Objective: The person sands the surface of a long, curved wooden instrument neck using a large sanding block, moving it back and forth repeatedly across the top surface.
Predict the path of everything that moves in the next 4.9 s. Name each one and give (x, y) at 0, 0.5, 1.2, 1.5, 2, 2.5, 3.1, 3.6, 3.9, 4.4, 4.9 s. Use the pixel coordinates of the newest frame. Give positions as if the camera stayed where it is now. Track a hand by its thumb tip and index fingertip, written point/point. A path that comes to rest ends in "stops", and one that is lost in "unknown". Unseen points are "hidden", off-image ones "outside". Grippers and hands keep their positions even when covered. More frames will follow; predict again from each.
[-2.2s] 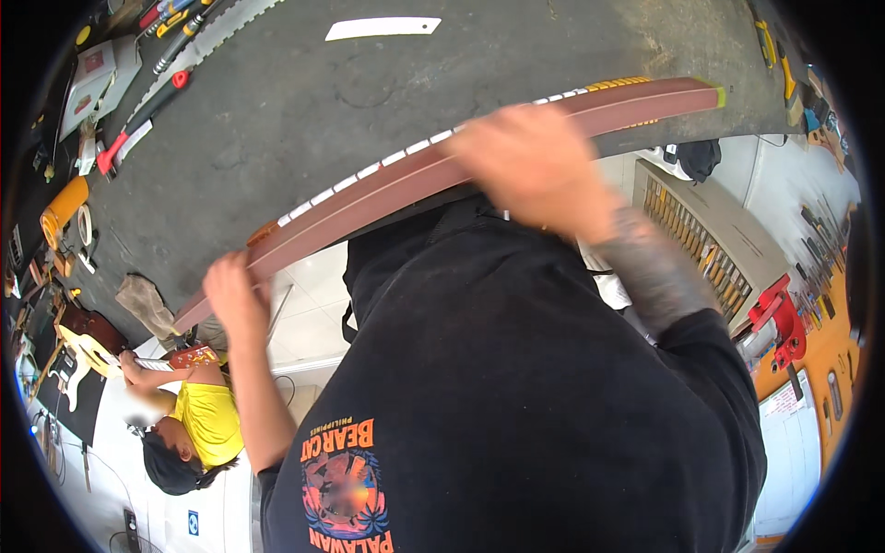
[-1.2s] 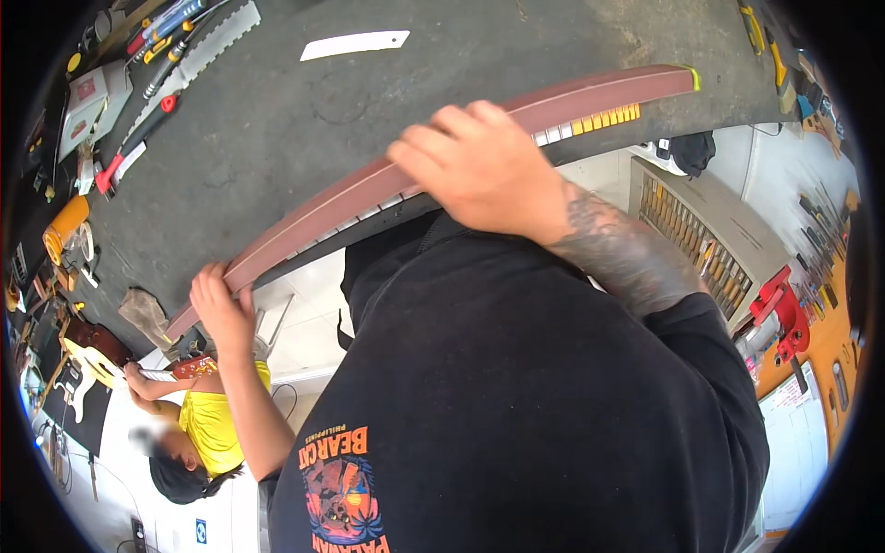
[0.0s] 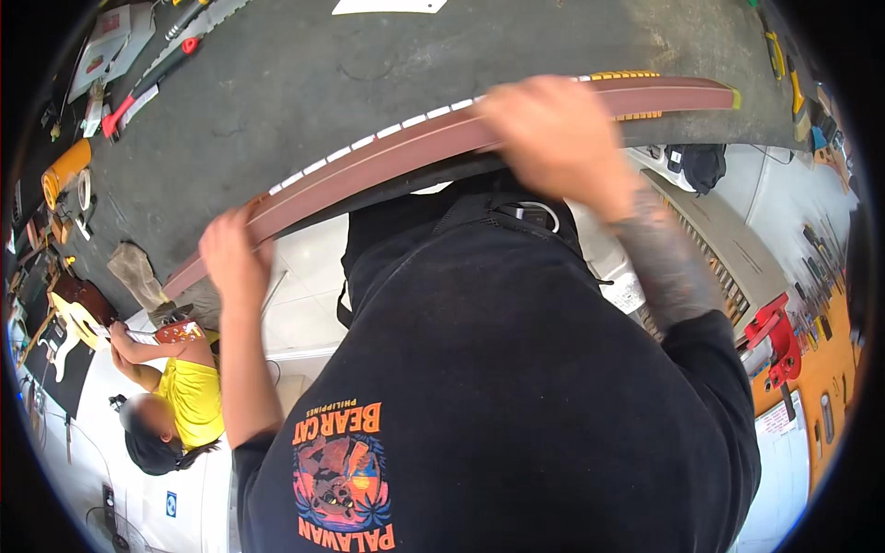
long reddish-brown sanding beam: (382, 162) (351, 179) (483, 134) (364, 171) (410, 142) (437, 150) (398, 175) (438, 169) (460, 167) (407, 185) (359, 196)
left hand: (263, 233)/(247, 207) (241, 245)/(227, 222) (361, 198)/(338, 165) (262, 232)/(235, 210) (296, 207)/(269, 183) (314, 219)/(294, 191) (281, 234)/(265, 210) (312, 226)/(296, 199) (329, 226)/(315, 198) (288, 248)/(276, 219) (265, 256)/(249, 229)
right hand: (511, 135)/(484, 104) (474, 149)/(451, 128) (617, 122)/(604, 91) (485, 150)/(460, 121) (546, 118)/(520, 86) (572, 132)/(551, 109) (529, 152)/(501, 129) (578, 146)/(550, 125) (600, 146)/(569, 125) (539, 159)/(510, 139) (491, 162)/(459, 142)

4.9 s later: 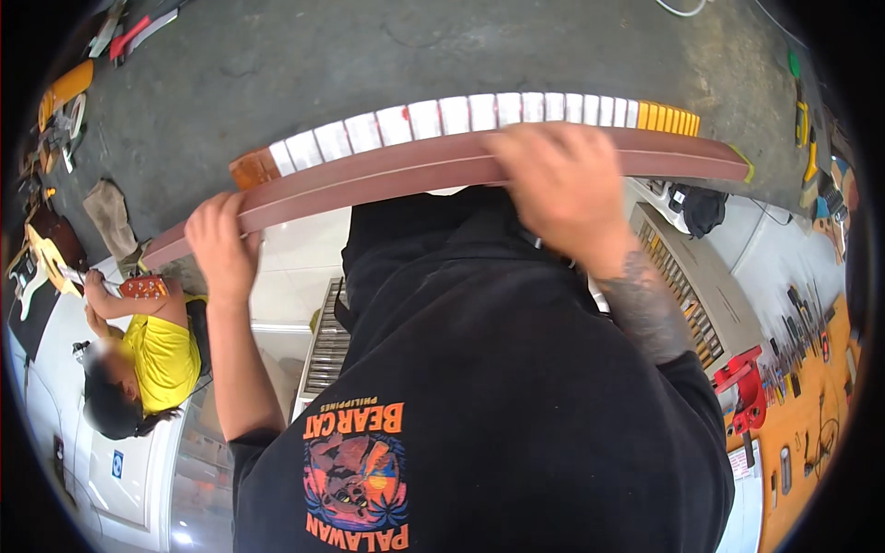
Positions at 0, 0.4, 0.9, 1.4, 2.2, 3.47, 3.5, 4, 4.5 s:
long reddish-brown sanding beam: (373, 174) (480, 160) (539, 156) (582, 155) (405, 174) (368, 180) (352, 183) (418, 173) (505, 163)
left hand: (253, 223)/(241, 190) (334, 193)/(333, 159) (390, 196)/(393, 155) (433, 181)/(436, 151) (269, 215)/(263, 181) (254, 217)/(246, 186) (236, 223)/(226, 192) (279, 212)/(279, 177) (352, 191)/(357, 162)
right hand: (524, 166)/(498, 138) (632, 171)/(614, 139) (673, 173)/(658, 142) (696, 168)/(686, 142) (557, 182)/(535, 148) (523, 180)/(503, 146) (489, 185)/(468, 148) (567, 187)/(544, 155) (641, 176)/(625, 147)

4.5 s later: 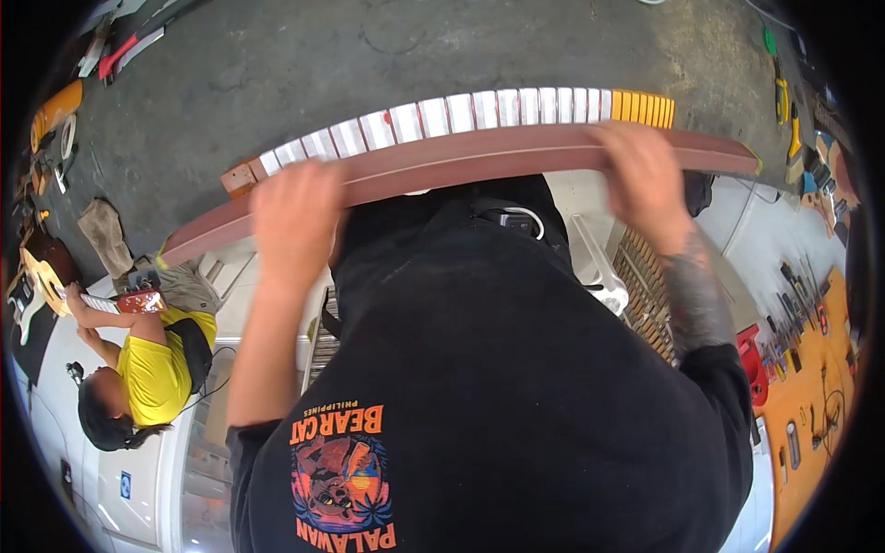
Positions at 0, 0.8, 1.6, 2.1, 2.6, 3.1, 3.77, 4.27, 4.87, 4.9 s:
long reddish-brown sanding beam: (474, 156) (343, 185) (549, 143) (551, 141) (498, 143) (422, 146) (534, 114) (506, 112) (529, 143) (524, 143)
left hand: (331, 196)/(334, 168) (232, 232)/(228, 199) (403, 181)/(412, 147) (411, 183)/(423, 144) (351, 191)/(355, 160) (291, 200)/(287, 166) (380, 171)/(386, 123) (356, 163)/(357, 123) (361, 186)/(364, 156) (381, 183)/(384, 154)
right hand: (613, 158)/(593, 129) (479, 183)/(452, 153) (664, 156)/(649, 124) (667, 149)/(652, 120) (635, 145)/(614, 115) (569, 139)/(544, 111) (655, 126)/(637, 91) (637, 119)/(619, 86) (630, 144)/(611, 117) (642, 145)/(624, 117)

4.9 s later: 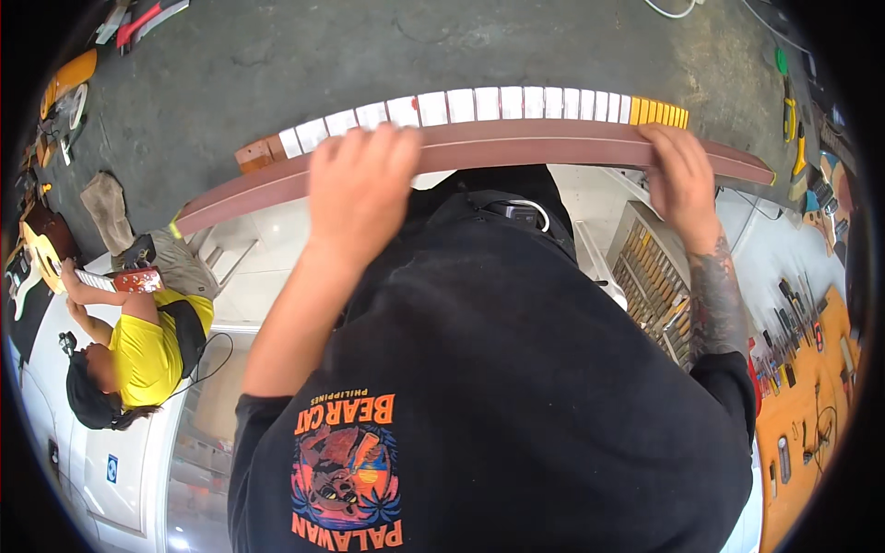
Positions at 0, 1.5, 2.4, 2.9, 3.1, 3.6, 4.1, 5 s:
long reddish-brown sanding beam: (545, 141) (468, 152) (356, 151) (407, 130) (437, 120) (345, 149) (348, 156) (555, 148)
left hand: (400, 169)/(407, 140) (327, 184)/(337, 150) (239, 197)/(239, 159) (268, 180)/(272, 138) (294, 169)/(299, 125) (242, 194)/(237, 161) (245, 197)/(239, 165) (417, 170)/(428, 134)
right hand: (655, 153)/(640, 124) (607, 163)/(587, 133) (484, 154)/(468, 125) (546, 143)/(520, 107) (577, 129)/(557, 94) (476, 143)/(455, 115) (498, 154)/(472, 128) (656, 166)/(640, 135)

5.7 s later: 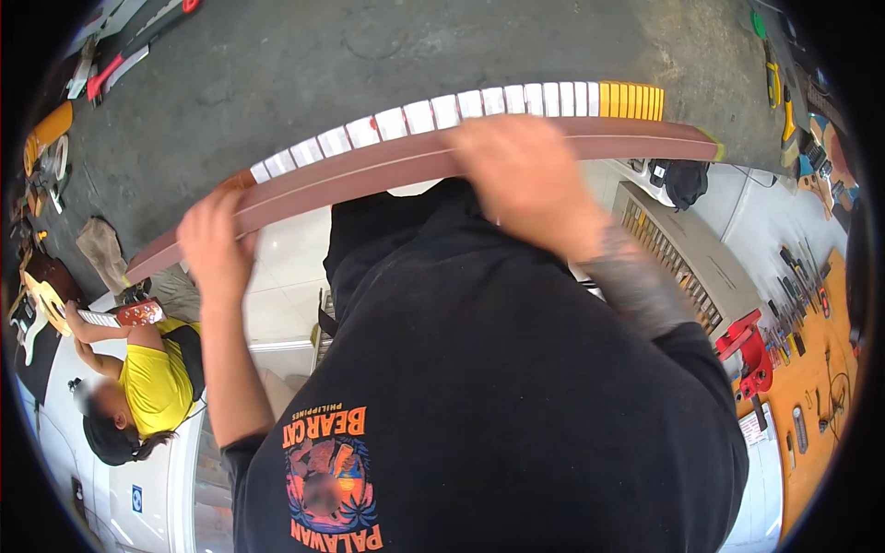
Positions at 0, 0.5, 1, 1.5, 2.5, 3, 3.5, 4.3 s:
long reddish-brown sanding beam: (359, 176) (402, 145) (465, 119) (537, 82) (425, 232) (429, 247) (424, 263) (455, 187)
left hand: (245, 225)/(235, 194) (286, 201)/(275, 163) (333, 175)/(331, 131) (392, 128)/(394, 83) (335, 261)/(330, 240) (349, 270)/(349, 253) (345, 289)/(340, 270) (321, 229)/(321, 199)
right hand: (483, 166)/(456, 137) (542, 134)/(517, 103) (607, 114)/(581, 85) (662, 102)/(657, 72) (539, 227)/(528, 208) (527, 239)/(516, 221) (533, 253)/(525, 237) (580, 185)/(582, 160)

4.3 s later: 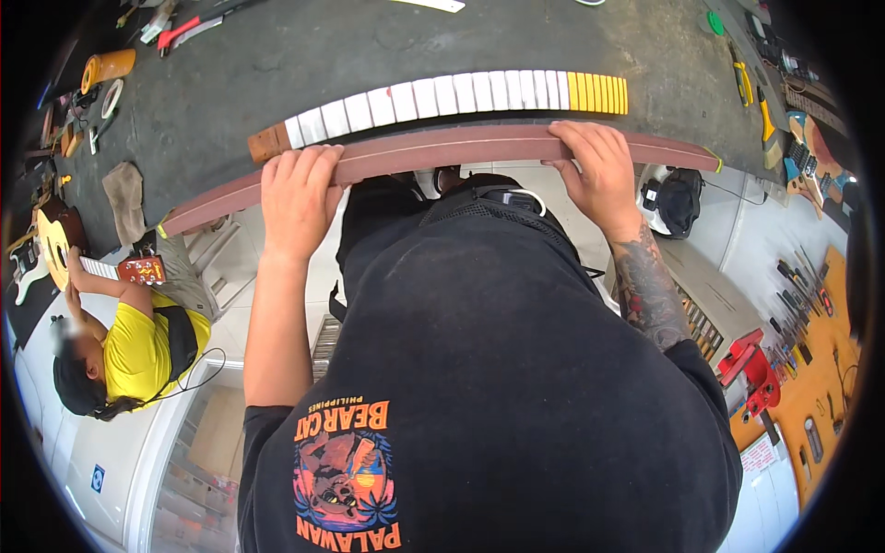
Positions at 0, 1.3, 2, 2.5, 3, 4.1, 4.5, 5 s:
long reddish-brown sanding beam: (449, 147) (539, 110) (522, 113) (553, 108) (511, 119) (416, 129) (360, 142) (444, 128)
left hand: (332, 181)/(338, 147) (417, 151)/(426, 114) (407, 150)/(418, 119) (441, 135)/(451, 110) (393, 152)/(399, 126) (305, 169)/(315, 140) (259, 183)/(265, 151) (334, 163)/(341, 140)
right hand: (558, 157)/(555, 126) (625, 125)/(616, 95) (617, 126)/(608, 95) (638, 125)/(629, 95) (610, 133)/(591, 102) (530, 131)/(509, 104) (462, 137)/(444, 115) (558, 131)/(533, 103)

